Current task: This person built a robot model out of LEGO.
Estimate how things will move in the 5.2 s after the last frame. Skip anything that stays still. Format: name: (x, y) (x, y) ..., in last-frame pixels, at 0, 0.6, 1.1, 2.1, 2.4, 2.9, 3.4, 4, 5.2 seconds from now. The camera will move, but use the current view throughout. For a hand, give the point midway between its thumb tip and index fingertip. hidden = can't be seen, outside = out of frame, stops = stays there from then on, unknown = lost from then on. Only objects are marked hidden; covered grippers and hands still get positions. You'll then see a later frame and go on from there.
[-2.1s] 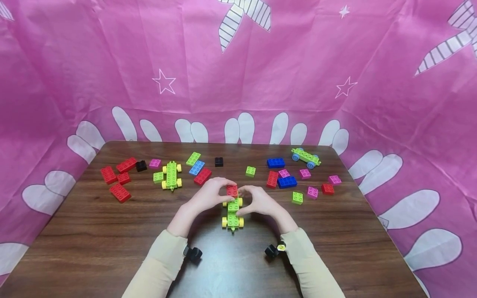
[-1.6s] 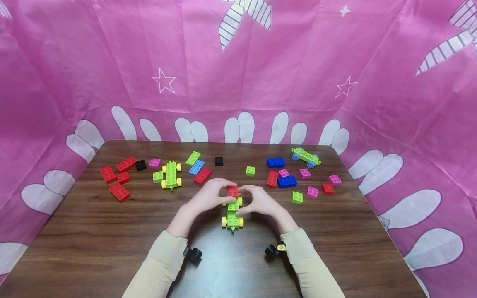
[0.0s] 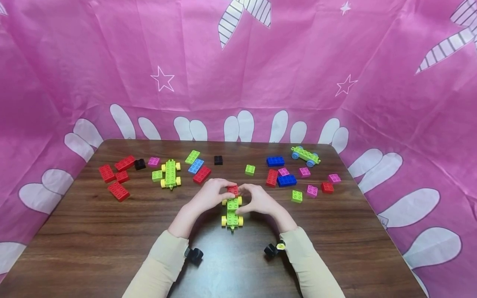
right hand: (239, 202) (240, 202) (239, 202) (239, 203) (239, 203) (239, 203) (239, 203) (240, 202) (237, 193)

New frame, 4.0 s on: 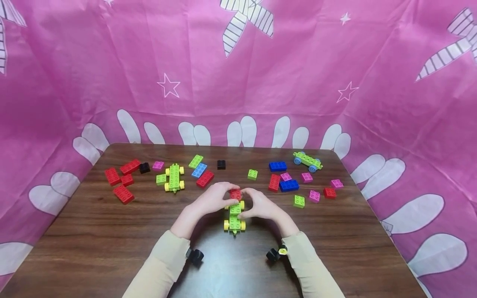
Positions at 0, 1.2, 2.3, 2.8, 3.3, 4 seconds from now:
small red square brick: (236, 195) (235, 195) (251, 186) (260, 185) (266, 187) (269, 189)
green yellow-wheeled car with stacked green bricks: (235, 216) (235, 215) (251, 207) (260, 207) (266, 209) (268, 209)
left hand: (243, 197) (237, 197) (254, 187) (264, 186) (270, 189) (270, 190)
right hand: (242, 206) (240, 196) (257, 186) (267, 186) (272, 188) (275, 190)

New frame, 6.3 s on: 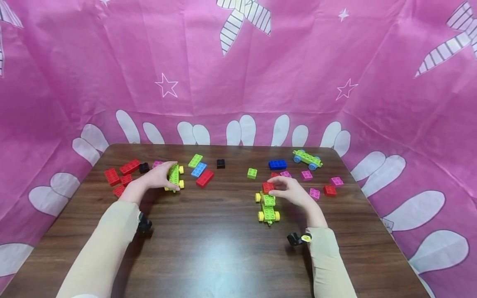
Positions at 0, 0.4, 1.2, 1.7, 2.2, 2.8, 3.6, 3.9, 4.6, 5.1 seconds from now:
flat green car base with yellow wheels: (174, 176) (174, 177) (186, 179) (206, 197) (217, 209) (219, 215) stops
left hand: (181, 175) (181, 175) (193, 177) (214, 196) (226, 209) (229, 215) (224, 207) (221, 212) stops
right hand: (274, 189) (273, 189) (274, 189) (274, 189) (274, 188) (274, 188) (281, 184) (296, 179) (324, 188) (321, 192)

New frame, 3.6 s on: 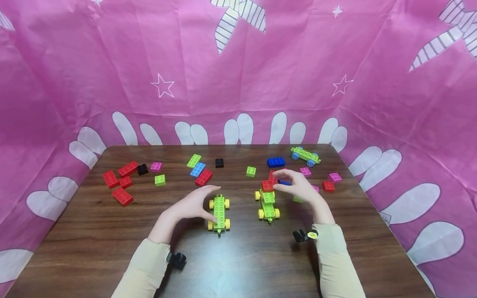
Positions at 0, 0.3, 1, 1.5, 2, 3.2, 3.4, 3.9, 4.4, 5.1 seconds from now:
small pink square brick: (315, 189) (315, 189) (315, 189) (313, 190) (313, 190) (270, 163) (256, 166) (236, 178) (224, 191) (219, 201)
right hand: (279, 181) (294, 176) (322, 185) (320, 189) (319, 191) (275, 165) (261, 167) (238, 179) (226, 193) (222, 204)

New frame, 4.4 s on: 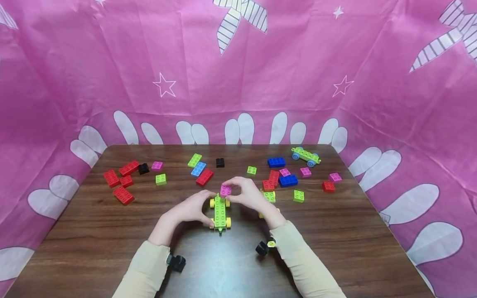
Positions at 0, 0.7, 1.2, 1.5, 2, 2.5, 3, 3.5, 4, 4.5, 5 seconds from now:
small pink square brick: (225, 190) (220, 200) stops
right hand: (227, 193) (222, 203) (221, 204) (221, 204) (220, 205) (220, 205) (221, 205) (221, 205) (221, 204) (224, 206) (225, 209)

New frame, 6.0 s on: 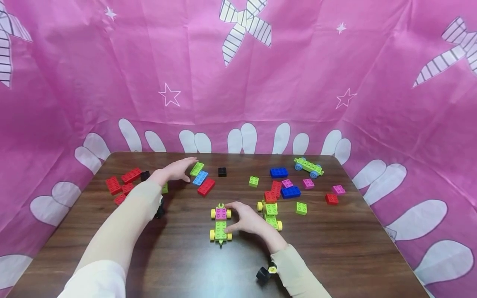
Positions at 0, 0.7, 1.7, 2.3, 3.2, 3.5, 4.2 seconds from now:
long lime green brick: (197, 169) (197, 169) (196, 168) (192, 165) (201, 176) (207, 183) (215, 201)
left hand: (196, 171) (199, 170) (199, 170) (195, 166) (206, 178) (211, 185) (222, 203)

